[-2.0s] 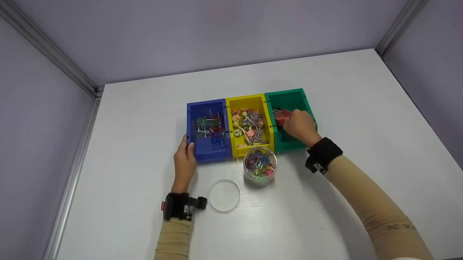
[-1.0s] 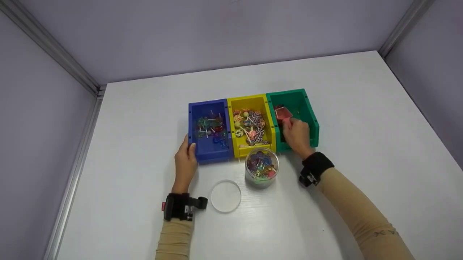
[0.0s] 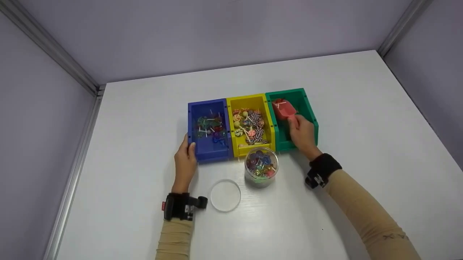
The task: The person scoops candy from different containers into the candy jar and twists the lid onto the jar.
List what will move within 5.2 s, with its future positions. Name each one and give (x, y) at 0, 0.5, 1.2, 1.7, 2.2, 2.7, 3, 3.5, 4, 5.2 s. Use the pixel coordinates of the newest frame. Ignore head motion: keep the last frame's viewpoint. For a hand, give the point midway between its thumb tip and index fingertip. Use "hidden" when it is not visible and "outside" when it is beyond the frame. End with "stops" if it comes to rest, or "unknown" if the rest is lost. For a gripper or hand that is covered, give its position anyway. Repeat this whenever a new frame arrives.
pink plastic scoop: (285, 110) (285, 109) (285, 109) (286, 106) (288, 105) (291, 108) (294, 109) (298, 116) (296, 125) (285, 156)
right hand: (289, 118) (290, 117) (288, 118) (290, 116) (292, 116) (297, 119) (301, 120) (308, 126) (309, 134) (301, 160)

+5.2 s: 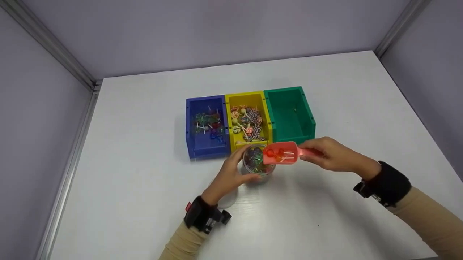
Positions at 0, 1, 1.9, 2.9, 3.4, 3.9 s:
pink plastic scoop: (283, 153) (284, 149) (270, 155) (270, 153) (260, 154) hidden
left hand: (258, 158) (257, 157) (256, 157) (193, 131) (189, 130) unknown
right hand: (298, 157) (296, 152) (283, 158) (284, 158) (274, 157) unknown

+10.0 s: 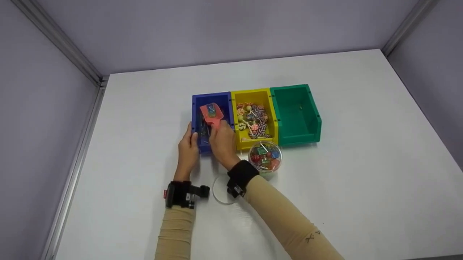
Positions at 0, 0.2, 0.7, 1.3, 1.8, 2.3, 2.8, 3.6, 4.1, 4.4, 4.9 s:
pink plastic scoop: (212, 114) (208, 114) (204, 121) (232, 141) (257, 146) (274, 149) (283, 156) (285, 156) (289, 152) (294, 148) (300, 140)
left hand: (195, 126) (195, 126) (194, 126) (194, 126) (195, 125) (241, 139) (264, 154) stops
right hand: (216, 124) (213, 123) (212, 131) (245, 151) (270, 155) (289, 156) (297, 162) (298, 159) (302, 155) (308, 151) (315, 144)

